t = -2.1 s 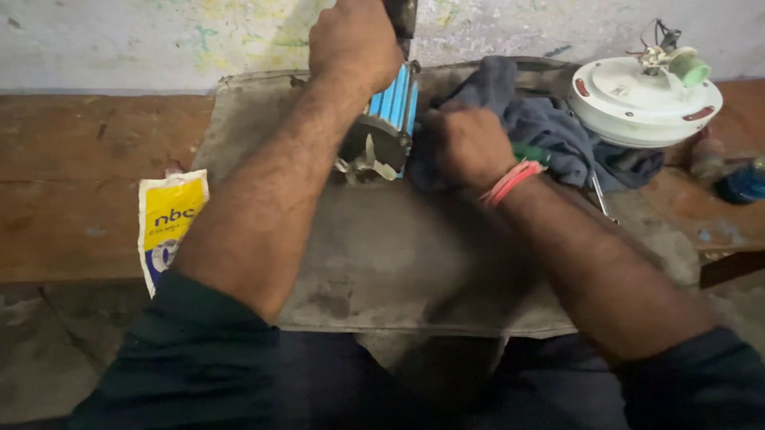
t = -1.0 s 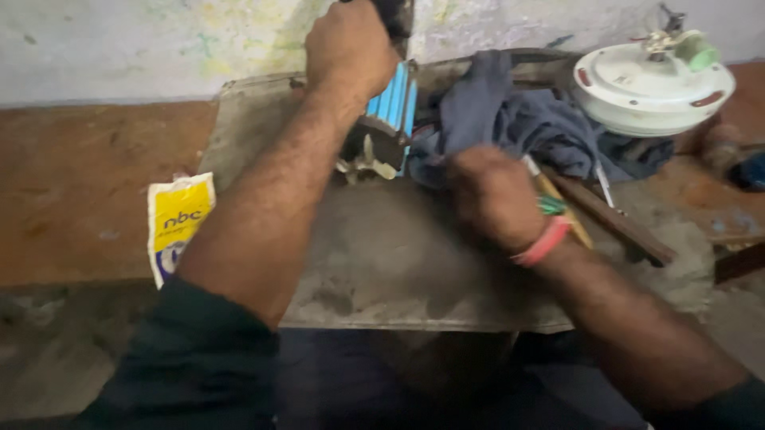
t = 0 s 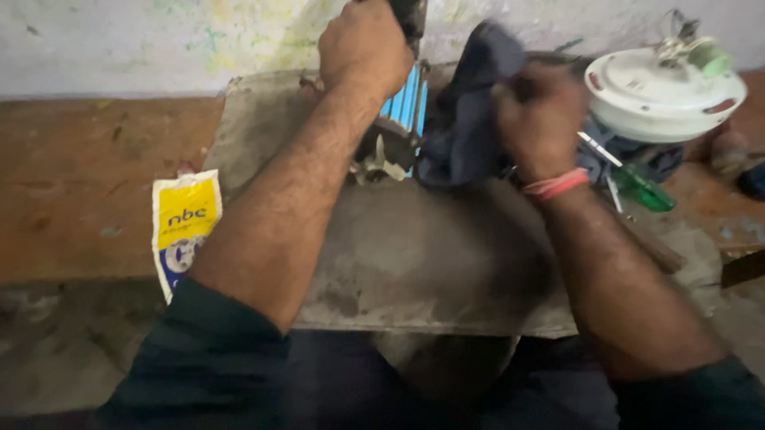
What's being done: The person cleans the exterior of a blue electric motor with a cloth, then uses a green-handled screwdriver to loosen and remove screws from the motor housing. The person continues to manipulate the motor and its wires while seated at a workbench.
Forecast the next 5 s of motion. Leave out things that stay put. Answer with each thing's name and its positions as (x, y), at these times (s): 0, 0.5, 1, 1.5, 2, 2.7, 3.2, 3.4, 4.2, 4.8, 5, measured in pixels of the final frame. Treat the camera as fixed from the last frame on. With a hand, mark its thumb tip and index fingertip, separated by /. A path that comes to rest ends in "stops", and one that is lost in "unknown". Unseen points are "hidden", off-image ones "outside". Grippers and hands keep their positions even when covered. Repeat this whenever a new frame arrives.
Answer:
blue electric motor: (390, 103) (391, 104) (389, 103) (392, 103) (389, 102) (386, 100) (384, 101) (384, 99) (381, 97) (348, 90) (345, 91)
dark blue-grey cloth: (480, 113) (507, 131) (519, 123) (504, 122) (514, 122) (515, 120) (519, 118) (515, 122) (510, 128) (507, 118) (510, 114)
left hand: (387, 42)/(379, 30) (389, 41)/(378, 25) (387, 40)/(377, 26) (395, 46)/(384, 29) (389, 42)/(380, 28) (386, 41)/(375, 29) (383, 43)/(372, 32) (384, 41)/(371, 27) (379, 37)/(365, 23) (328, 21)/(323, 12) (325, 26)/(321, 18)
right hand: (494, 94)/(510, 93) (429, 168)/(427, 149) (445, 125)/(443, 109) (437, 175)/(426, 144) (444, 145)/(426, 110) (440, 152)/(421, 118) (443, 137)/(422, 95) (434, 165)/(419, 119) (441, 181)/(418, 149) (462, 146)/(473, 152) (468, 130)/(482, 134)

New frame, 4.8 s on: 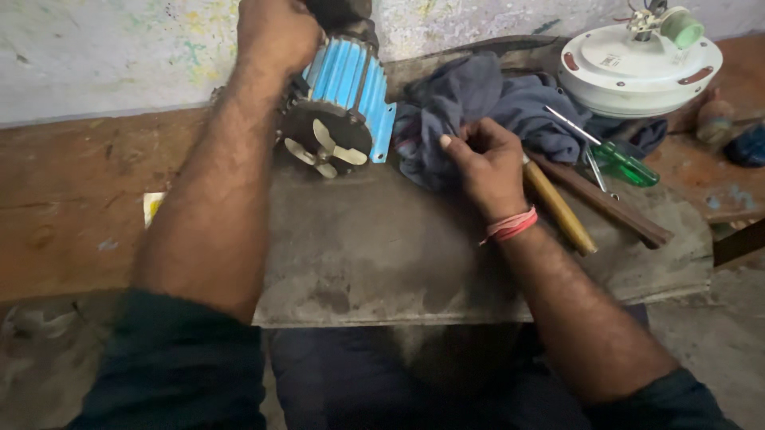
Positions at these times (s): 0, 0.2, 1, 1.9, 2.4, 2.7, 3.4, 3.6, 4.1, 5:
blue electric motor: (335, 91) (333, 92) (369, 101) (371, 98) (371, 99) (368, 99) (368, 98) (368, 96) (365, 97) (371, 102)
dark blue-grey cloth: (472, 105) (468, 103) (482, 103) (492, 104) (493, 108) stops
left hand: (309, 25)/(304, 16) (306, 29)/(303, 23) (355, 42)/(339, 23) (366, 39)/(350, 22) (364, 41)/(349, 23) (361, 41)/(347, 24) (359, 40)/(346, 25) (360, 38)/(346, 22) (361, 40)/(347, 27) (371, 45)/(355, 30)
right hand: (451, 137)/(462, 143) (454, 121)/(468, 124) (437, 127)/(437, 123) (414, 119)/(417, 118) (418, 130)/(419, 132) (415, 121)/(417, 127) (410, 131)/(410, 134) (410, 129)/(410, 132) (408, 140)/(408, 142) (414, 129)/(418, 130)

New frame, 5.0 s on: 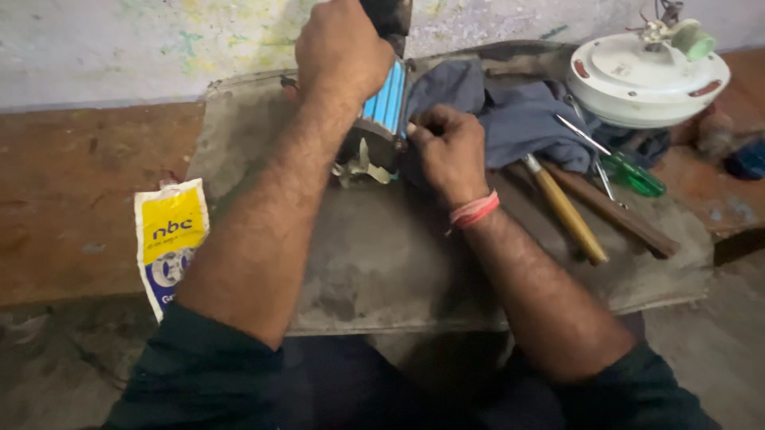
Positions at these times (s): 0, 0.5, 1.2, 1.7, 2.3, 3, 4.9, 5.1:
blue electric motor: (371, 102) (372, 102) (368, 102) (363, 99) (367, 103) (368, 102) (363, 96) (352, 96)
dark blue-grey cloth: (496, 115) (497, 113) (498, 114) (495, 111) (500, 116) (499, 112) (479, 113) (470, 128)
left hand: (372, 42)/(357, 26) (367, 41)/(354, 22) (362, 42)/(348, 25) (355, 42)/(341, 28) (362, 45)/(350, 29) (363, 43)/(350, 27) (400, 11)/outside (358, 5)/outside
right hand: (414, 130)/(417, 131) (419, 91)/(420, 90) (414, 91)/(414, 91) (448, 138)/(441, 133) (416, 122)/(413, 112) (424, 98)/(420, 91) (460, 130)/(464, 139) (467, 122)/(472, 132)

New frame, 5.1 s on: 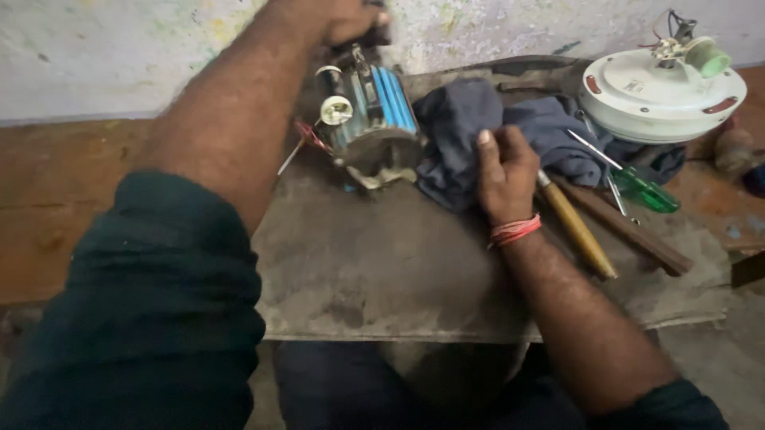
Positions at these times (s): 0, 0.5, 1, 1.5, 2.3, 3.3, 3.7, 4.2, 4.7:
blue electric motor: (368, 107) (334, 110) (347, 101) (352, 97) (364, 94) (369, 94) (368, 94) (364, 93) (360, 93)
large green-handled screwdriver: (623, 170) (623, 170) (623, 170) (623, 170) (660, 149) (446, 101) (449, 93) (451, 88) (423, 87)
left hand: (376, 20)/(359, 14) (282, 42)/(240, 35) (296, 72)/(245, 50) (307, 140)/(288, 97) (385, 127)/(376, 99) (421, 100)/(396, 52) (422, 99)/(394, 52) (419, 95)/(390, 53) (401, 102)/(385, 50)
right hand: (481, 134)/(486, 143) (461, 138)/(482, 139) (460, 141)/(477, 142) (591, 187)/(618, 174) (658, 161)/(677, 145) (480, 122)/(473, 106) (496, 110)/(464, 99) (493, 97)/(472, 88) (472, 76)/(478, 42)

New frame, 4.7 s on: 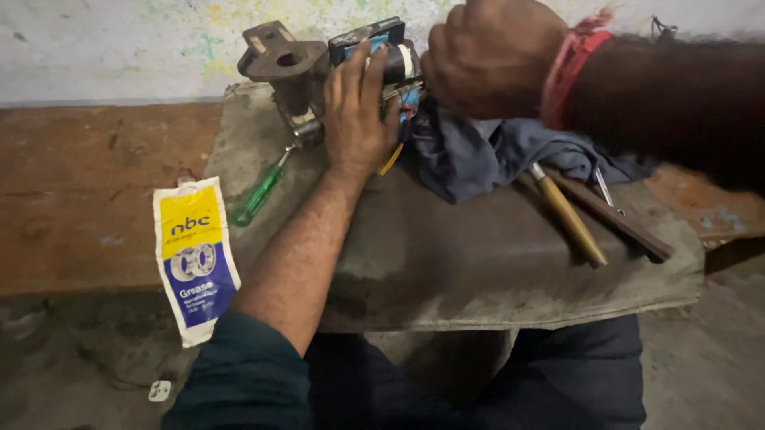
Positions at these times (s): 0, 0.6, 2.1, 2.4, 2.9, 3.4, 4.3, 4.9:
dark blue-grey cloth: (478, 149) (478, 149) (478, 149) (478, 149) (478, 149) (478, 149) (478, 149) (481, 128)
large green-handled screwdriver: (423, 81) (424, 82) hidden hidden hidden (552, 104) (546, 116) (508, 118)
left hand: (394, 98)/(380, 45) (395, 99)/(377, 47) (405, 91)/(374, 47) (407, 94)/(373, 45) (401, 91)/(368, 40) (382, 74)/(374, 26) (359, 46)/(334, 35) (484, 186)/(445, 125)
right hand: (466, 73)/(473, 40) (457, 92)/(470, 73) (456, 84)/(444, 66) (465, 88)/(457, 51) (453, 95)/(461, 86) (543, 107)/(555, 95) (530, 128)/(544, 106) (524, 133)/(529, 112)

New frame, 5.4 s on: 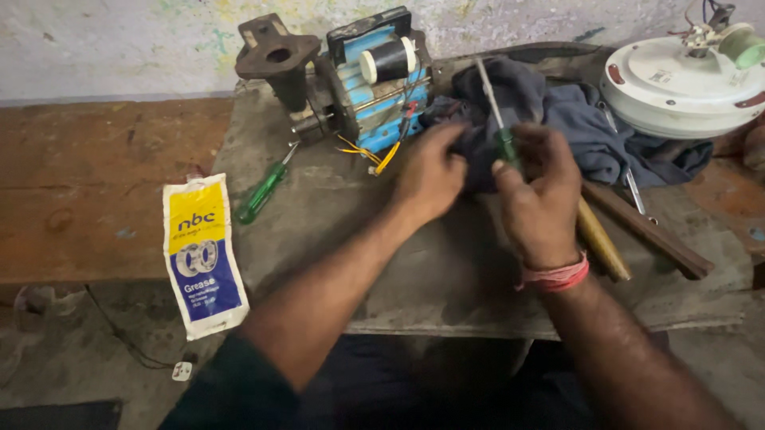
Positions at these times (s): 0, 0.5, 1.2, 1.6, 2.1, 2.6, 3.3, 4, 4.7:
large green-handled screwdriver: (502, 131) (460, 167) (468, 167) (468, 164) (464, 160) (461, 158) (460, 162) (464, 155) (463, 155)
left hand: (464, 148)/(463, 122) (437, 127)/(435, 119) (440, 120)/(438, 115) (464, 52)/(437, 31) (429, 31)/(390, 25) (418, 41)/(377, 18) (413, 41)/(374, 14) (415, 44)/(373, 14) (419, 31)/outside
right hand: (499, 162)/(510, 131) (471, 185)/(472, 165) (471, 174)/(477, 157) (468, 165)/(479, 165) (469, 159)/(468, 157) (466, 174)/(466, 153) (466, 159)/(463, 159) (458, 159)/(475, 158) (457, 165)/(475, 156)

